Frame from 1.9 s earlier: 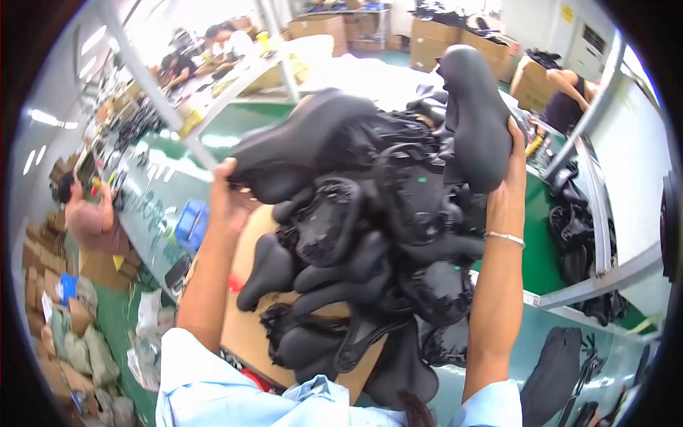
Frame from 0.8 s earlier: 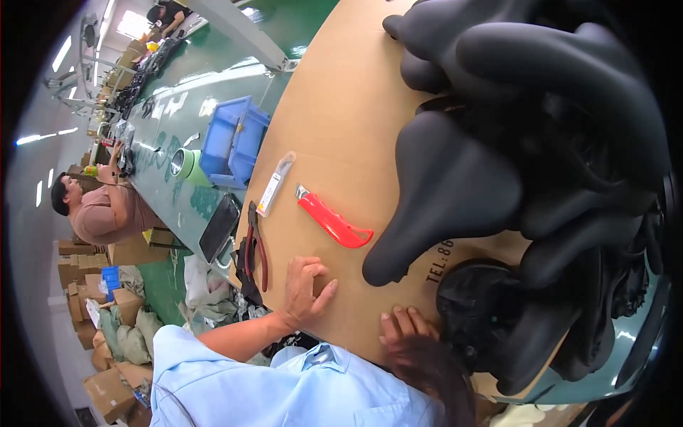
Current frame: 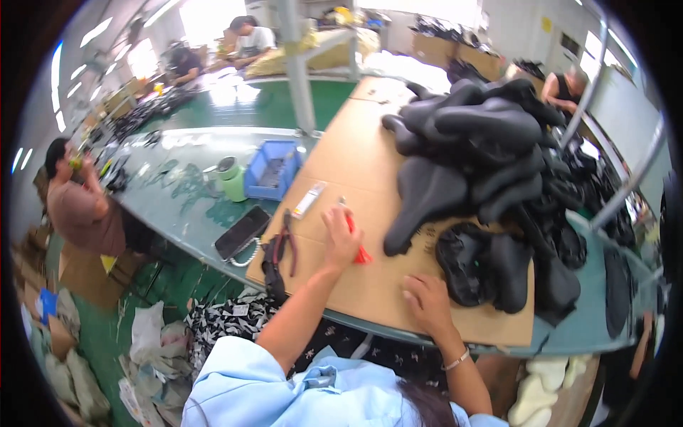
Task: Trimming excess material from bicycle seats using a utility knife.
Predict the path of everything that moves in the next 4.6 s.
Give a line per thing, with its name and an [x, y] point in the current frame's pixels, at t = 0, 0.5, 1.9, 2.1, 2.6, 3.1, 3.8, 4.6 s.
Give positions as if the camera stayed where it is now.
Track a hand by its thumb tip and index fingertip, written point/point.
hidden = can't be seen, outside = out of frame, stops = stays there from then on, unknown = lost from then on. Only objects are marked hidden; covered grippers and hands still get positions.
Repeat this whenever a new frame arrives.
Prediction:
red utility knife: [353, 235] [457, 291] [422, 272] [418, 292] [435, 314] [444, 328] [445, 327] [421, 329]
black bicycle seat: [425, 197] [425, 197] [380, 252] [378, 252] [377, 250] [384, 256] [381, 257] [375, 274]
left hand: [353, 224]/[348, 214] [427, 237]/[402, 204] [402, 262]/[394, 263] [401, 262]/[392, 265] [403, 260]/[396, 261] [383, 290]/[385, 282] [390, 280]/[388, 279] [413, 276]/[407, 272]
right hand: [403, 301]/[404, 285] [464, 284]/[460, 275] [420, 292]/[431, 259] [420, 304]/[424, 271] [438, 328]/[436, 296] [432, 340]/[451, 317] [455, 344]/[430, 313] [421, 335]/[433, 314]

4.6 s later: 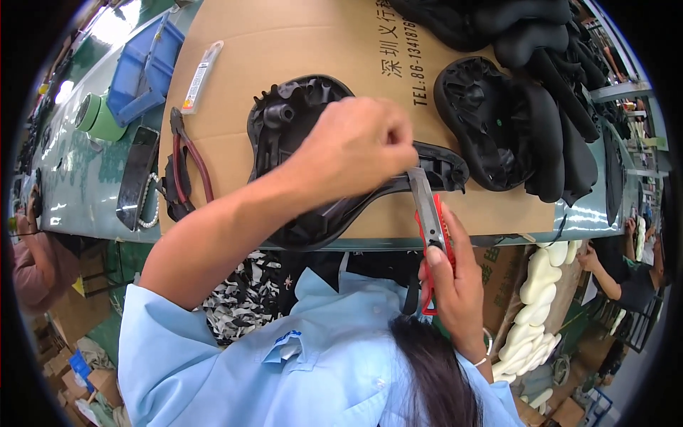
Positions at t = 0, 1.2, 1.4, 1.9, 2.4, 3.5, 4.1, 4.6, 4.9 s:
red utility knife: [432, 235] [367, 76] [444, 128] [397, 180] [419, 149] [422, 156] [430, 161] [426, 191] [455, 168]
black bicycle seat: [336, 165] [324, 166] [307, 171] [298, 173] [297, 148] [336, 102] [330, 117] [321, 111] [358, 207]
black trim strip: hidden hidden hidden hidden hidden [393, 41] [368, 49] [350, 56] [355, 81]
left hand: [404, 153]/[391, 147] [351, 161]/[346, 147] [346, 157]/[323, 134] [332, 142]/[303, 161] [346, 128]/[335, 115] [401, 14]/[386, 31] [391, 109]/[379, 99] [330, 9]/[327, 39] [322, 90]/[343, 130]
right hand: [436, 249]/[444, 205] [362, 103]/[371, 82] [437, 153]/[441, 109] [434, 226]/[395, 163] [445, 173]/[419, 124] [418, 182]/[429, 133] [433, 179]/[428, 131] [431, 214]/[444, 158] [468, 185]/[442, 141]

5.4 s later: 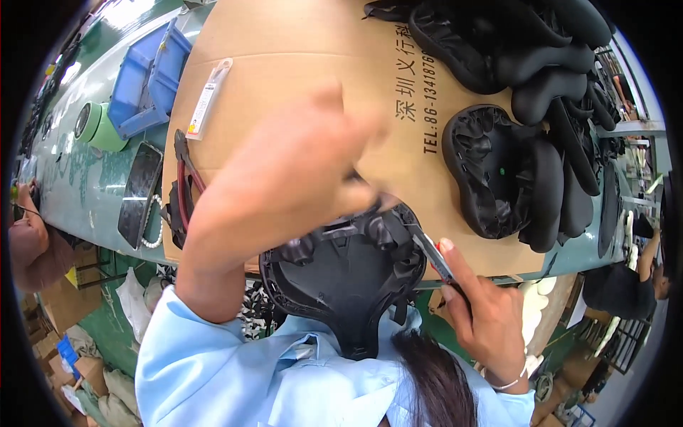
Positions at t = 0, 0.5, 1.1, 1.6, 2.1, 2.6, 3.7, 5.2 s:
red utility knife: [438, 262] [419, 283] [519, 155] [471, 211] [454, 214] [462, 241] [438, 260] [455, 285]
black bicycle seat: [347, 267] [345, 271] [327, 216] outside outside outside hidden hidden
black bicycle seat: hidden hidden outside outside outside [373, 183] [341, 192] [353, 205]
black trim strip: [368, 192] [267, 165] [245, 142] stops
left hand: [377, 172]/[351, 151] [203, 69]/[218, 123] [319, 164]/[333, 105] outside unknown
right hand: [448, 291]/[449, 240] [420, 314]/[436, 270] [446, 190]/[519, 128] [446, 219]/[466, 198] [429, 222]/[448, 200] [437, 256]/[460, 228] [445, 278]/[443, 240] [459, 301]/[473, 251]

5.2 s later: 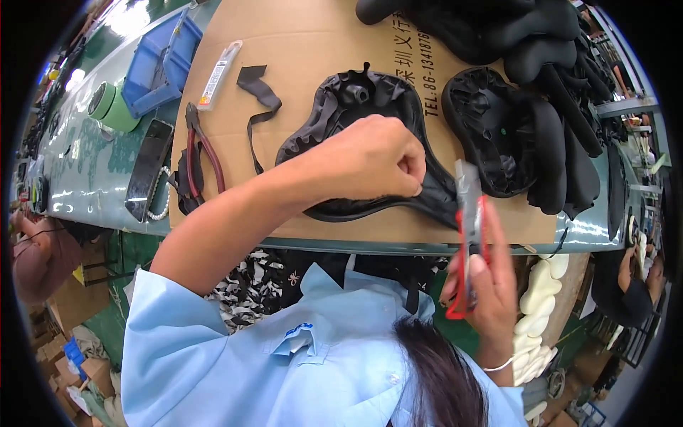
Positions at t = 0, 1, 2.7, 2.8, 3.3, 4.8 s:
red utility knife: [470, 240] [424, 178] [458, 232] [459, 228] [509, 204] [431, 204]
black bicycle seat: [363, 155] [336, 183] [349, 174] [350, 172] [382, 150] [360, 146]
left hand: [410, 190]/[402, 181] [305, 171]/[289, 163] [267, 137]/[299, 152] [280, 137]/[304, 151] [466, 168]/[427, 164] [380, 33]/[387, 68]
right hand: [476, 255]/[485, 206] [392, 209]/[407, 179] [469, 260]/[450, 207] [470, 256]/[454, 202] [505, 224]/[522, 183] [428, 228]/[444, 174]

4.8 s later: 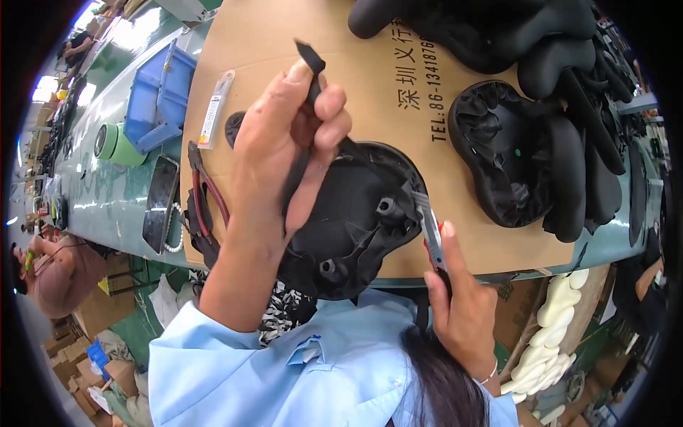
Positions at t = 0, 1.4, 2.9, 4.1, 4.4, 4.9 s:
red utility knife: [433, 243] [431, 267] [481, 178] [449, 273] [445, 179] [433, 213]
black bicycle seat: [341, 213] [331, 175] [361, 240] [355, 216] [341, 215] [343, 227]
black trim strip: [304, 139] [365, 144] stops
black trim strip: hidden [359, 136] hidden [406, 201] [333, 130] [304, 122]
left hand: [352, 77]/[369, 114] [323, 79]/[321, 101] [414, 195]/[404, 190] [400, 188]/[399, 177] [328, 111]/[326, 117] [244, 33]/[251, 51]
right hand: [431, 266]/[446, 213] [434, 289]/[449, 239] [442, 187]/[460, 159] [447, 301]/[465, 253] [455, 201]/[436, 157] [451, 250]/[438, 189]

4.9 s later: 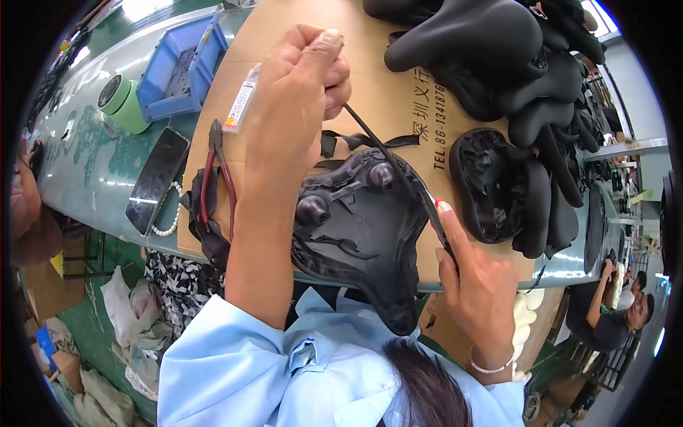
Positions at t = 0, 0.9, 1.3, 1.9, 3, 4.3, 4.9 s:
red utility knife: [440, 224] [502, 220] [454, 235] [441, 241] [464, 234] [463, 280] [440, 255]
black bicycle seat: [361, 230] outside [181, 8] stops
black bicycle seat: [400, 9] [400, 9] [400, 9] [391, 4] [363, 180] [380, 172] [382, 168]
black trim strip: [368, 130] [410, 283] stops
left hand: [348, 37]/[344, 55] outside outside [417, 9]/outside [412, 178]/[389, 174] [421, 237]/[420, 226] [389, 207]/[388, 200]
right hand: [450, 256]/[448, 205] [484, 226]/[498, 202] [425, 245]/[435, 229] [416, 249]/[425, 241] [446, 249]/[458, 226] [459, 299]/[471, 266] [442, 277]/[432, 245]

